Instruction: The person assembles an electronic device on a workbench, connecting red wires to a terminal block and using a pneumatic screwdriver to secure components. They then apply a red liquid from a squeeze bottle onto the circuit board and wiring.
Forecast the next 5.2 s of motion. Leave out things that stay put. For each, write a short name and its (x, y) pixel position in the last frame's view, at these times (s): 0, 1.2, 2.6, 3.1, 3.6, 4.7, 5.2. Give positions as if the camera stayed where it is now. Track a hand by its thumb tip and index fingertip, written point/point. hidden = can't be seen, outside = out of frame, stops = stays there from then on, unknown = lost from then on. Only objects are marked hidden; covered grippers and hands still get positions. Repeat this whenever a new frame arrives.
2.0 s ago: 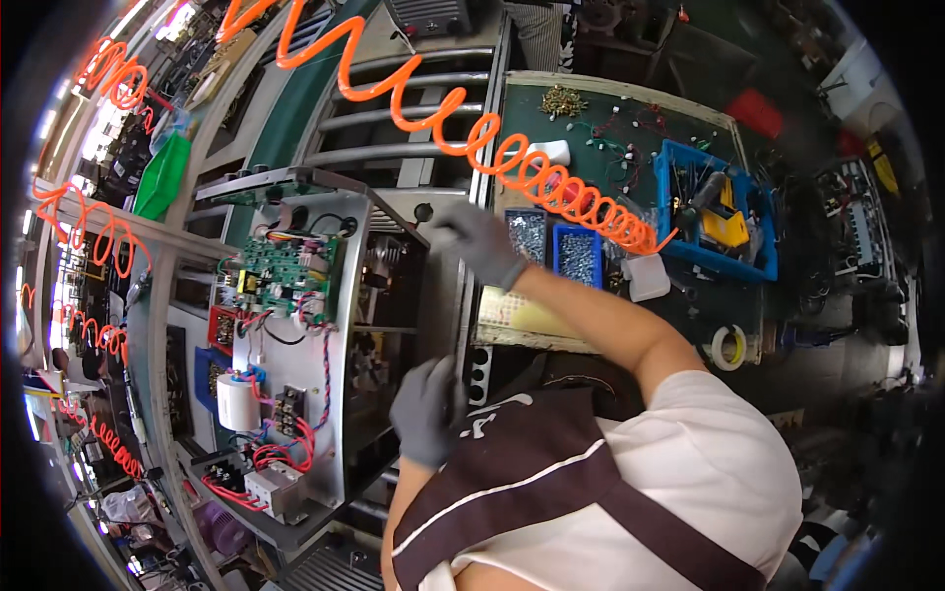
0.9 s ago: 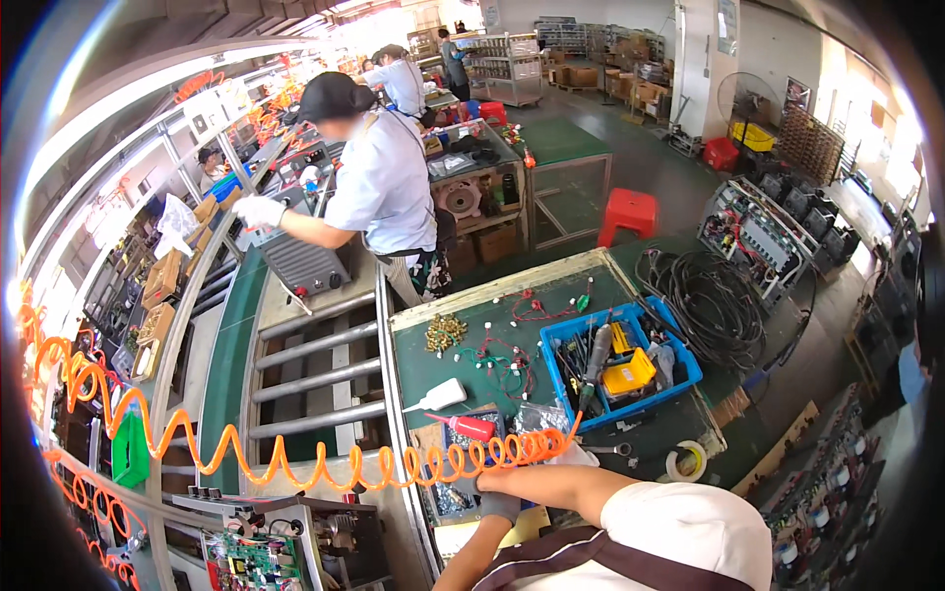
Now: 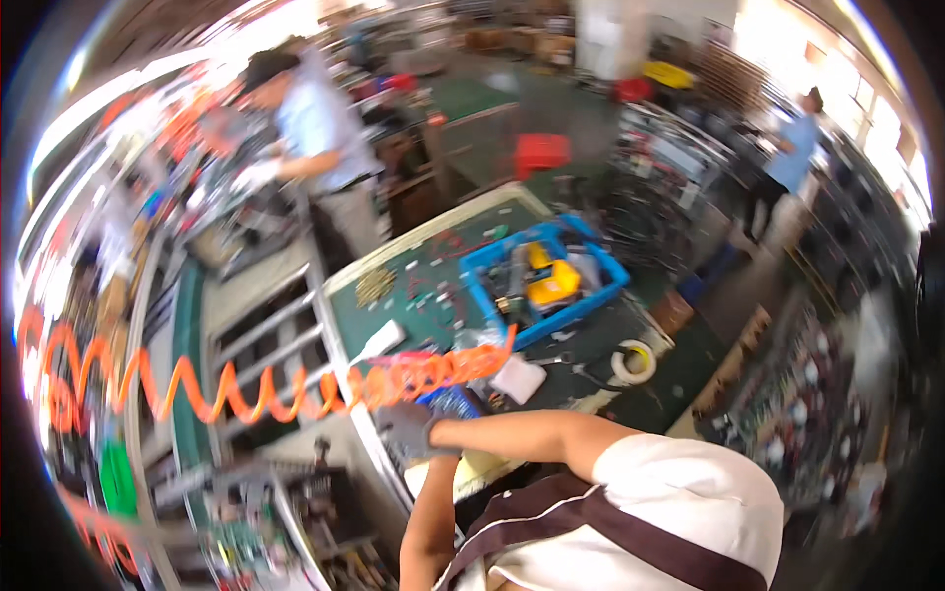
left hand: (458, 414)/(454, 406) (427, 419)/(427, 423) (451, 531)/(454, 530) outside outside unknown
right hand: (387, 432)/(384, 427) (361, 416)/(356, 411) outside outside outside unknown

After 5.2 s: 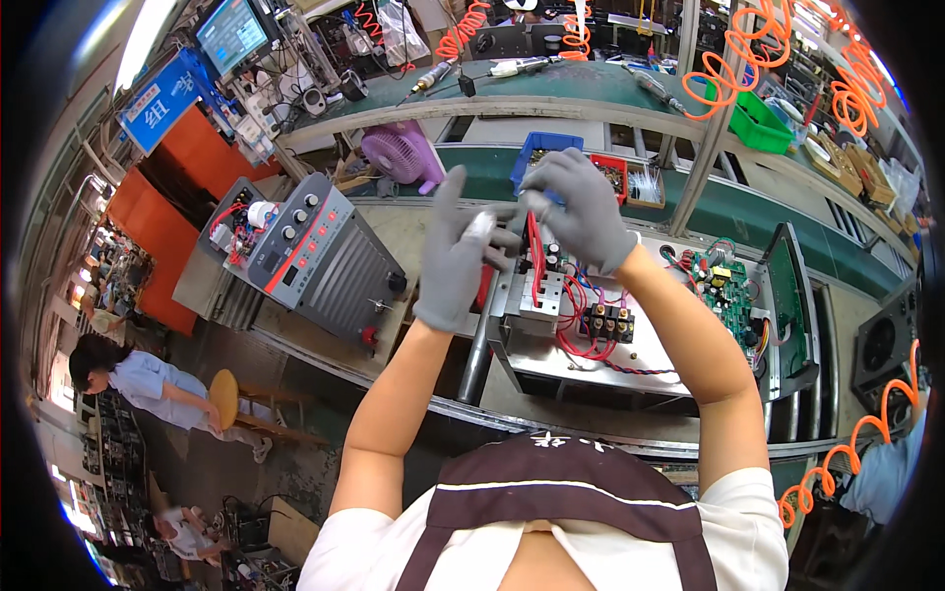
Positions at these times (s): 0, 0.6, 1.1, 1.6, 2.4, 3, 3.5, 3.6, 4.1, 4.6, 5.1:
silver pneumatic screwdriver: (657, 89) (657, 89) (657, 89) (657, 89) (657, 89) (657, 89) (657, 89) (657, 89) (657, 89) (639, 109) (522, 173)
left hand: (486, 220)/(464, 177) (512, 279)/(477, 231) (516, 280)/(478, 233) (523, 282)/(487, 238) (512, 286)/(505, 253) (495, 281)/(492, 253) (470, 274)/(452, 246) (457, 275)/(438, 248) (414, 287)/(401, 258) (384, 264)/(373, 229) (444, 213)/(407, 197)
right hand: (532, 203)/(535, 193) (547, 203)/(550, 202) (544, 205)/(546, 206) (545, 205)/(552, 201) (535, 203)/(537, 199) (530, 202)/(530, 213) (536, 170)/(542, 171) (551, 135)/(556, 134) (651, 94)/(657, 84) (660, 120)/(669, 129) (555, 204)/(559, 181)

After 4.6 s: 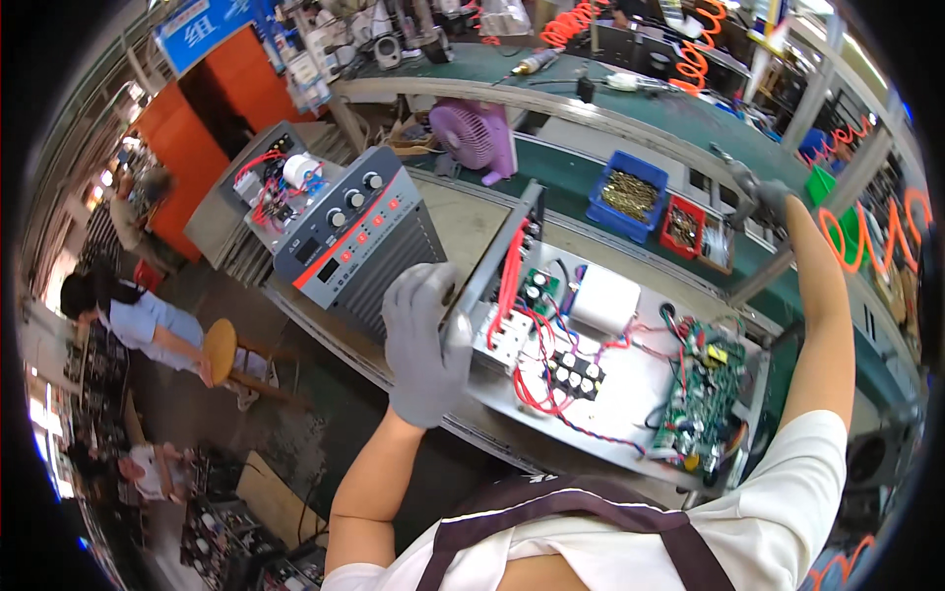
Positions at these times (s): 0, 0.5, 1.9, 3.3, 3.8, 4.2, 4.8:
silver pneumatic screwdriver: (743, 177) (640, 240) (623, 269) (627, 291) (655, 265) (762, 150) (777, 165)
left hand: (459, 315)/(455, 268) (533, 254)/(490, 216) (507, 250)/(490, 209) (502, 337)/(421, 229) (486, 337)/(437, 261) (515, 342)/(472, 312) (535, 328)/(490, 275)
right hand: (759, 196)/(763, 208) (660, 285)/(665, 251) (617, 315)/(633, 256) (611, 325)/(631, 274) (646, 298)/(654, 261) (758, 187)/(762, 175) (750, 234)/(742, 208)

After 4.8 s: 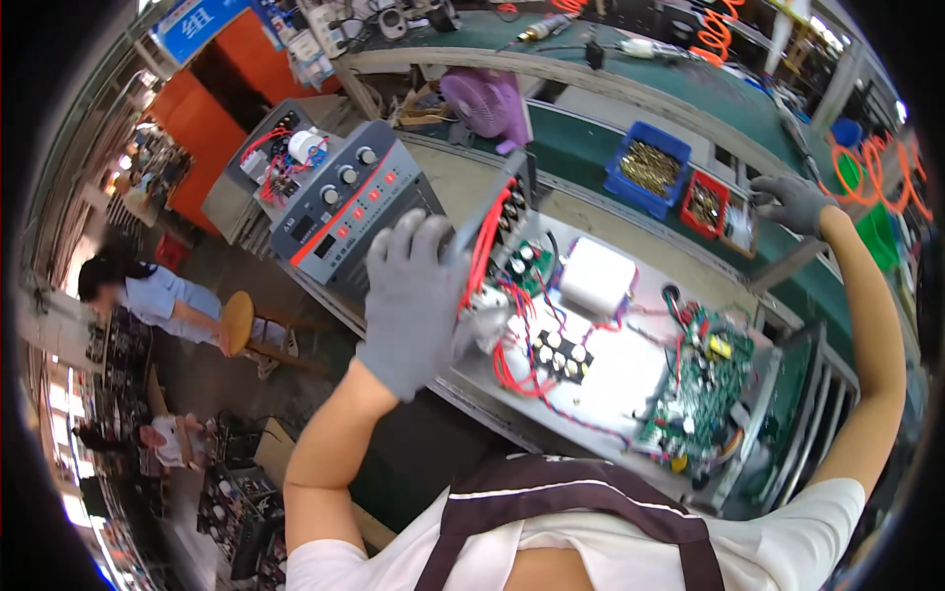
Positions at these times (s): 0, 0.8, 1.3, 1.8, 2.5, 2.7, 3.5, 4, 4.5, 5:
open electronic device chassis: (620, 347) (641, 377) (598, 326) (642, 392) (645, 406) (645, 406) (646, 404) (638, 400) (661, 379) (661, 379)
white squeeze bottle: hidden hidden (704, 581) (704, 581) (711, 565) (708, 569) outside (708, 505) (715, 444) (720, 435)
left hand: (509, 306)/(466, 250) (514, 207)/(501, 199) (482, 140)/(489, 118) (546, 193)/(556, 183) (544, 217)/(550, 205) (575, 234)/(577, 232) (753, 390)/(821, 408) (778, 430)/(815, 440) (718, 451)/(683, 453) (722, 429)/(687, 453)
right hand: (768, 215)/(760, 186) (822, 404)/(813, 380) (641, 574)/(642, 569) (699, 589)/(709, 588) (702, 577)/(713, 565) (717, 551)/(730, 543) outside (718, 498)/(700, 503) (721, 463)/(694, 472) (729, 450)/(691, 464)

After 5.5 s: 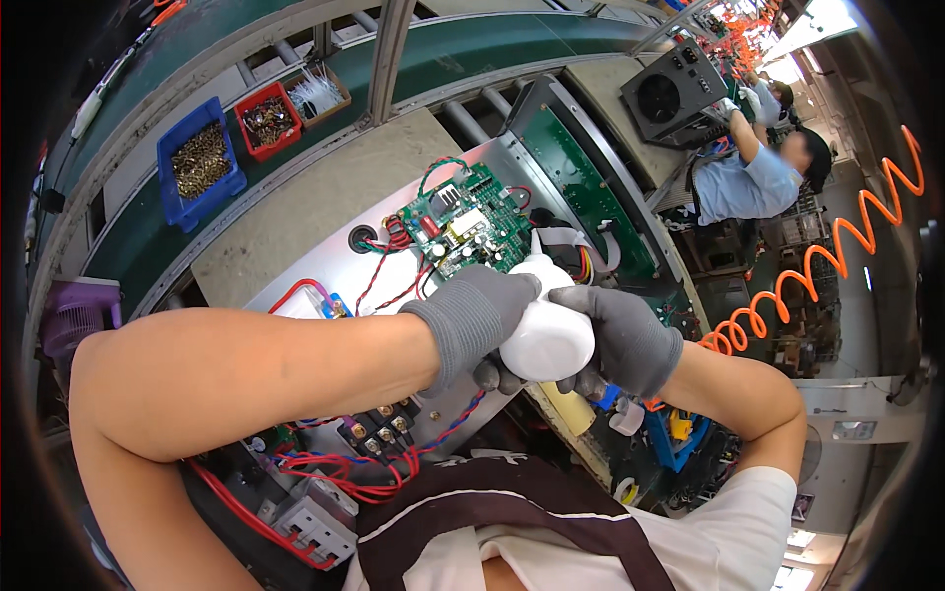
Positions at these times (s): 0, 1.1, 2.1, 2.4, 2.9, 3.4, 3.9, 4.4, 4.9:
white squeeze bottle: (545, 318) (580, 367) (661, 279) (652, 304) stops
red squeeze bottle: (647, 334) (647, 334) (647, 334) (647, 334) (647, 334) (652, 328) (547, 335) (308, 357) (279, 345)
left hand: (528, 284)/(520, 329) (537, 282)/(535, 335) (247, 585)/(188, 548) (323, 525)/(281, 526) (284, 480)/(245, 488) (336, 515)/(264, 517) (325, 529)/(315, 522) stops
right hand: (560, 294)/(541, 332) (572, 301)/(524, 342) (636, 278)/(648, 274) (627, 290)/(628, 276) (620, 325)/(629, 318) (656, 331)/(647, 320) (605, 312)/(559, 268) (298, 345)/(311, 300) (261, 352)/(283, 286)

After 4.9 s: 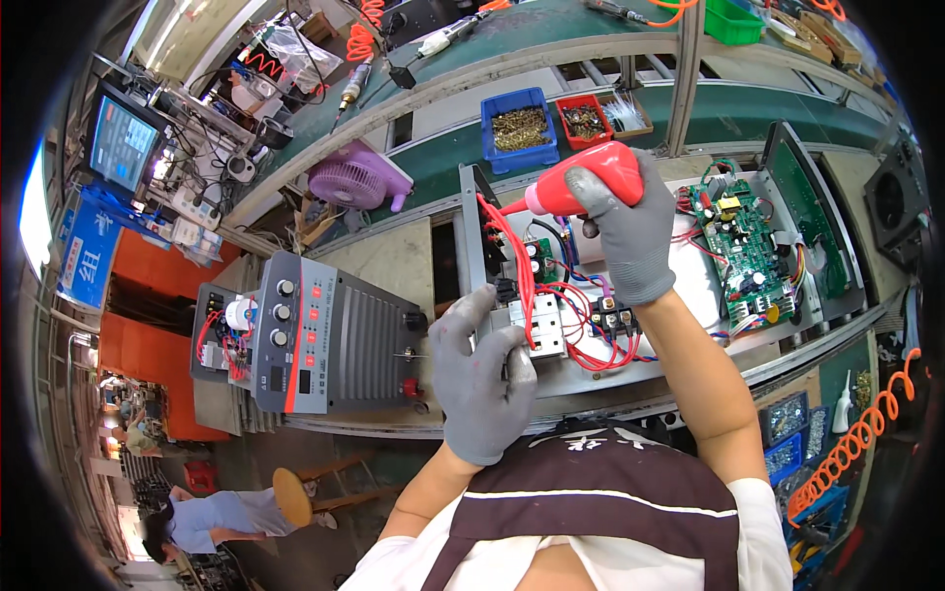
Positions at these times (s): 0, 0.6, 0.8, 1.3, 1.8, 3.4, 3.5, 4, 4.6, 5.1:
red squeeze bottle: (583, 182) (583, 176) (596, 173) (661, 209) (562, 123) (549, 146) (558, 143) (624, 199) (627, 207) (643, 273)
left hand: (509, 352)/(517, 333) (507, 357)/(517, 332) (517, 368)/(509, 318) (485, 254)/(496, 217) (478, 299)/(473, 259) (498, 399)/(510, 387) (497, 398)/(508, 387) (495, 402)/(507, 386) (503, 403)/(504, 386) (495, 399)/(496, 390)
right hand: (575, 173)/(595, 163) (570, 171)/(592, 161) (578, 171)/(607, 157) (667, 192)/(669, 181) (548, 101)/(559, 107) (531, 130)/(543, 138) (538, 128)/(551, 131) (591, 222)/(622, 164) (586, 216)/(625, 181) (615, 284)/(666, 238)

